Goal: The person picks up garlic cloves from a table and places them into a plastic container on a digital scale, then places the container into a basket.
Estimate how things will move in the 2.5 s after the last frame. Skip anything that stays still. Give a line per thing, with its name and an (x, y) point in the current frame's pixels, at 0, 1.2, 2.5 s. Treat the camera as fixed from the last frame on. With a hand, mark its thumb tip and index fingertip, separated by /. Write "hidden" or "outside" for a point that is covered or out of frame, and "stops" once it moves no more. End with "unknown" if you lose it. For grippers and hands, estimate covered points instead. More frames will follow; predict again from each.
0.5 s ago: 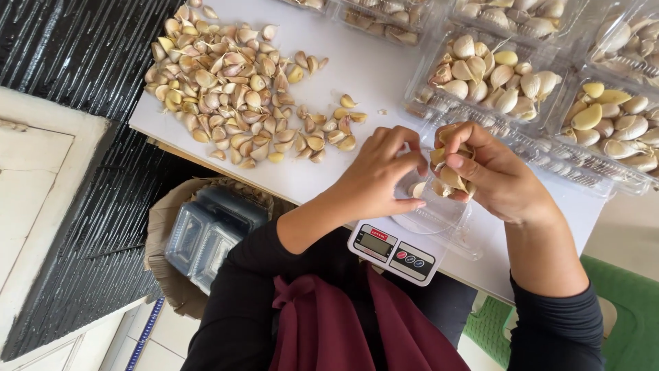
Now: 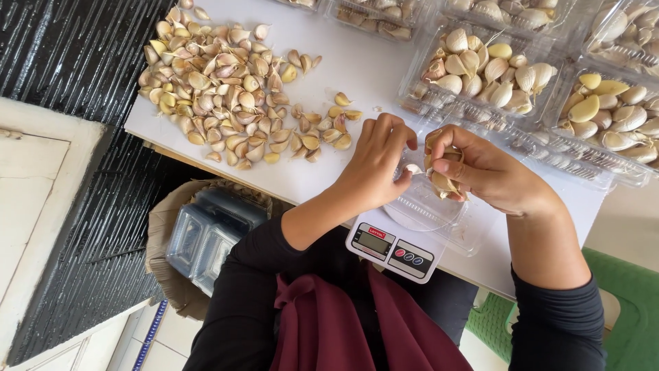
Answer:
pale garlic clove: (413, 169) (401, 162) (401, 162)
left hand: (405, 168)/(409, 147) (397, 147)/(391, 109) (394, 145)/(402, 115)
right hand: (439, 164)/(440, 169) (422, 164)/(419, 158) (410, 182)/(413, 180)

